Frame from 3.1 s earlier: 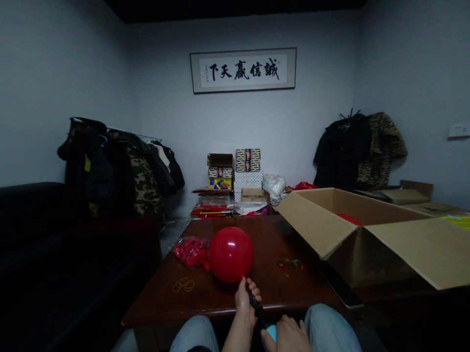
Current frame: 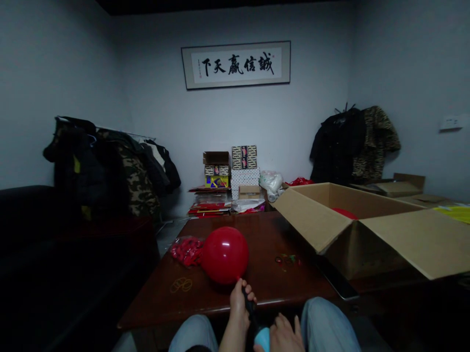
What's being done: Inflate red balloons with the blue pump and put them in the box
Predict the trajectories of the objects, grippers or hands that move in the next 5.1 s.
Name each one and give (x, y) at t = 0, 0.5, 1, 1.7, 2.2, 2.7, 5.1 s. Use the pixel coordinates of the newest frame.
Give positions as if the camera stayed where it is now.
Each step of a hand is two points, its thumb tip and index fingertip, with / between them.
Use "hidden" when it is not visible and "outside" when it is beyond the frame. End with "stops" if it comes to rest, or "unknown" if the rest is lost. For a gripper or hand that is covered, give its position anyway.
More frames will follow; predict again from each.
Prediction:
inflated red balloon: (225, 254) (218, 253) (224, 256) (224, 253) (216, 255) (219, 257) (228, 237)
blue and black hand pump: (261, 335) (259, 333) (270, 336) (267, 326) (257, 326) (266, 333) (246, 294)
left hand: (243, 275)/(244, 285) (236, 270)/(236, 277) (245, 272)/(245, 281) (242, 265)/(242, 275) (234, 268)/(233, 276) (241, 278)/(242, 287) (237, 259)/(238, 266)

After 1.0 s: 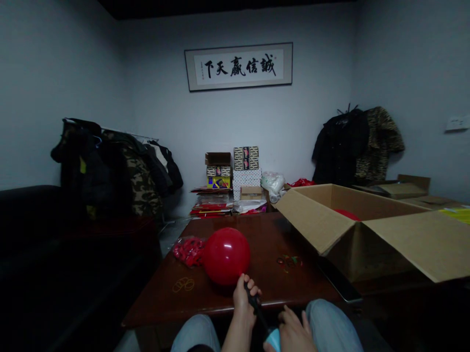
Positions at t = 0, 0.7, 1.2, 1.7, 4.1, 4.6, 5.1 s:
inflated red balloon: (226, 256) (226, 253) (218, 254) (221, 257) (230, 237) stops
blue and black hand pump: (272, 336) (269, 326) (258, 326) (267, 333) (248, 295) (249, 303) (246, 292)
left hand: (247, 272)/(247, 281) (244, 265)/(244, 274) (235, 268)/(235, 276) (242, 278)/(243, 287) (238, 259)/(239, 266) stops
right hand: (272, 339)/(275, 333) (267, 335)/(273, 319) unknown

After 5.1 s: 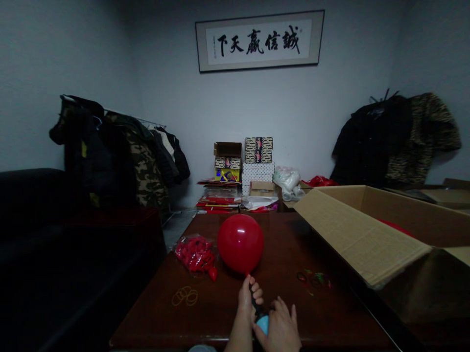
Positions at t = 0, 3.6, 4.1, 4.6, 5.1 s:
blue and black hand pump: (263, 323) (262, 319) (270, 351) (265, 338) (267, 337)
right hand: (261, 324)/(267, 316) (260, 317)/(268, 314) (274, 347)/(276, 349) unknown

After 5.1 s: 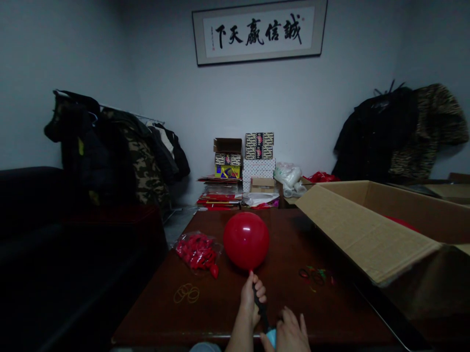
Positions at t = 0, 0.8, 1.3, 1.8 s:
inflated red balloon: (246, 241) (244, 241) (240, 241) (236, 238)
blue and black hand pump: (269, 333) (268, 329) (264, 326) (273, 318)
left hand: (252, 270)/(255, 282) (252, 270)/(254, 283) (245, 270)/(246, 284) (243, 266)/(245, 277)

